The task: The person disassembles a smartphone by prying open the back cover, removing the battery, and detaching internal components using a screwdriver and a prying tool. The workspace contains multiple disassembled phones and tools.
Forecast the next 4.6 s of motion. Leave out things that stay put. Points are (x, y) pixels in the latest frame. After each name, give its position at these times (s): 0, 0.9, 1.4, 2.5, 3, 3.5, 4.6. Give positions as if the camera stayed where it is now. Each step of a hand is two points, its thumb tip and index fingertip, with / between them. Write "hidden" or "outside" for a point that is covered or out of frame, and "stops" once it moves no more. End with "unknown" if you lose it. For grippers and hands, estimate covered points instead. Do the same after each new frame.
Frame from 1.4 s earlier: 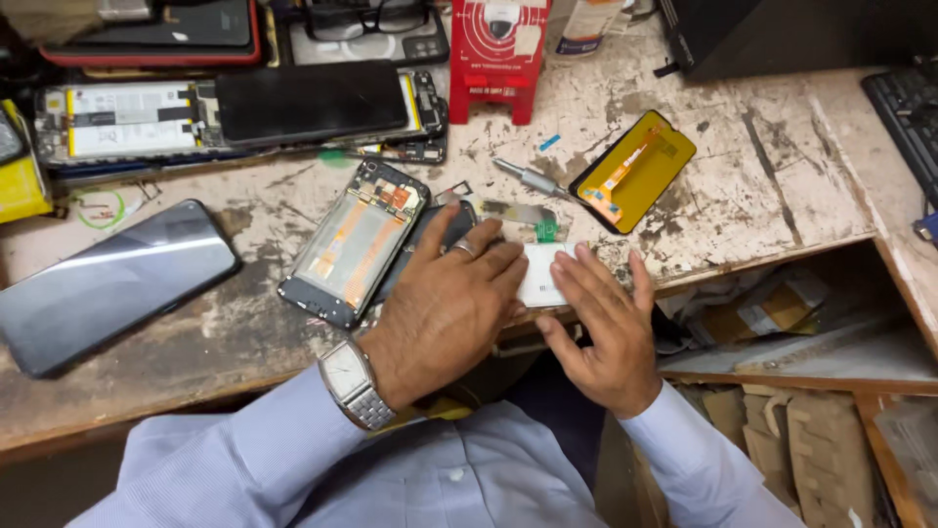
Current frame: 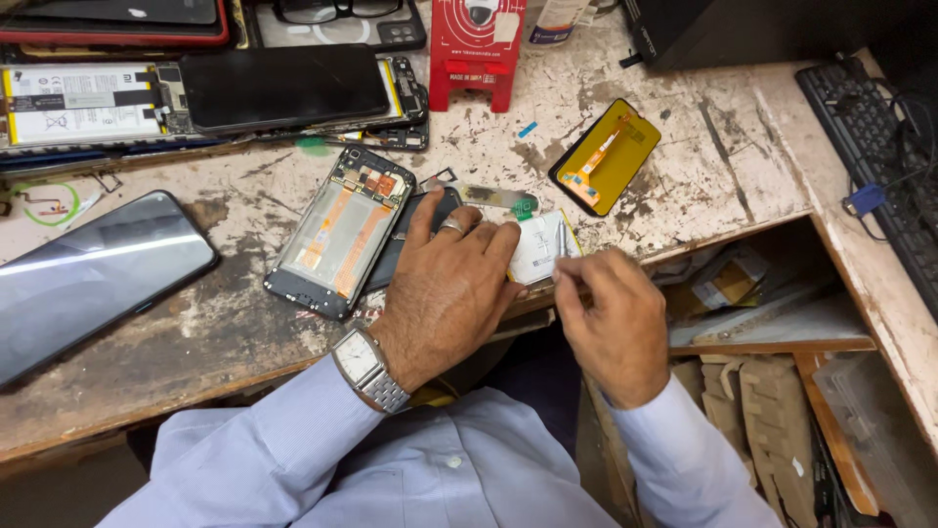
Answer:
small silver screwdriver: (564, 261) (546, 237) (559, 213) (529, 226) (532, 257) (593, 218) (570, 202)
phone display with yellow backing: (604, 157) (604, 157) (604, 157) (604, 157) (604, 157) (604, 157) (616, 142)
left hand: (515, 287)/(505, 237) (514, 288)/(498, 245) (514, 290)/(500, 237) (516, 290)/(497, 187) (517, 291)/(490, 186) (522, 286)/(495, 221) (509, 278)/(502, 249)
right hand: (564, 268)/(569, 258) (550, 234)/(556, 219) (550, 233)/(558, 221) (513, 235)/(529, 224) (538, 245)/(557, 242) (586, 225)/(607, 216) (562, 205)/(573, 197)

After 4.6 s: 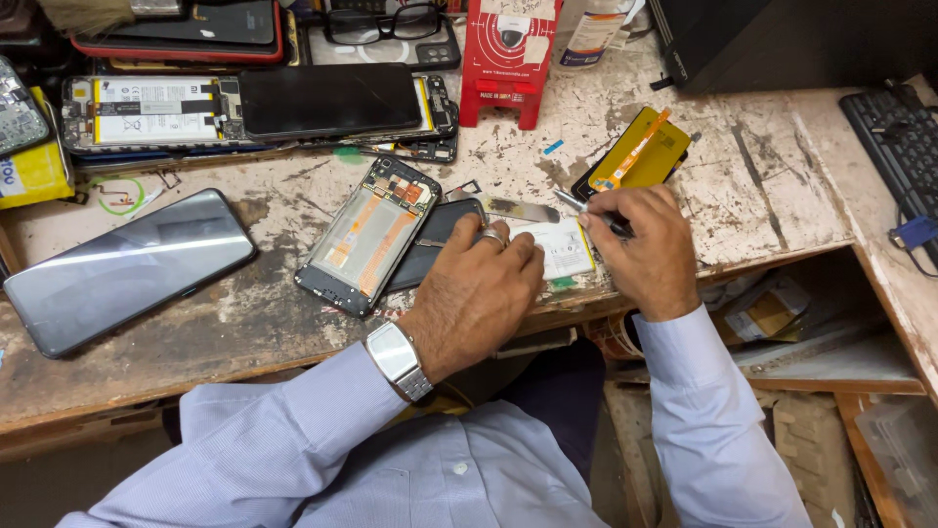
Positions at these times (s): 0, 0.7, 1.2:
white phone battery: (551, 249) (503, 258) (503, 258)
small silver screwdriver: (589, 210) (502, 217) (502, 217)
phone display with yellow backing: (639, 155) (611, 161) (611, 161)
left hand: (532, 285)/(526, 258) (346, 383)/(338, 366) outside
right hand: (586, 217)/(598, 210) (539, 261)/(553, 261) unknown

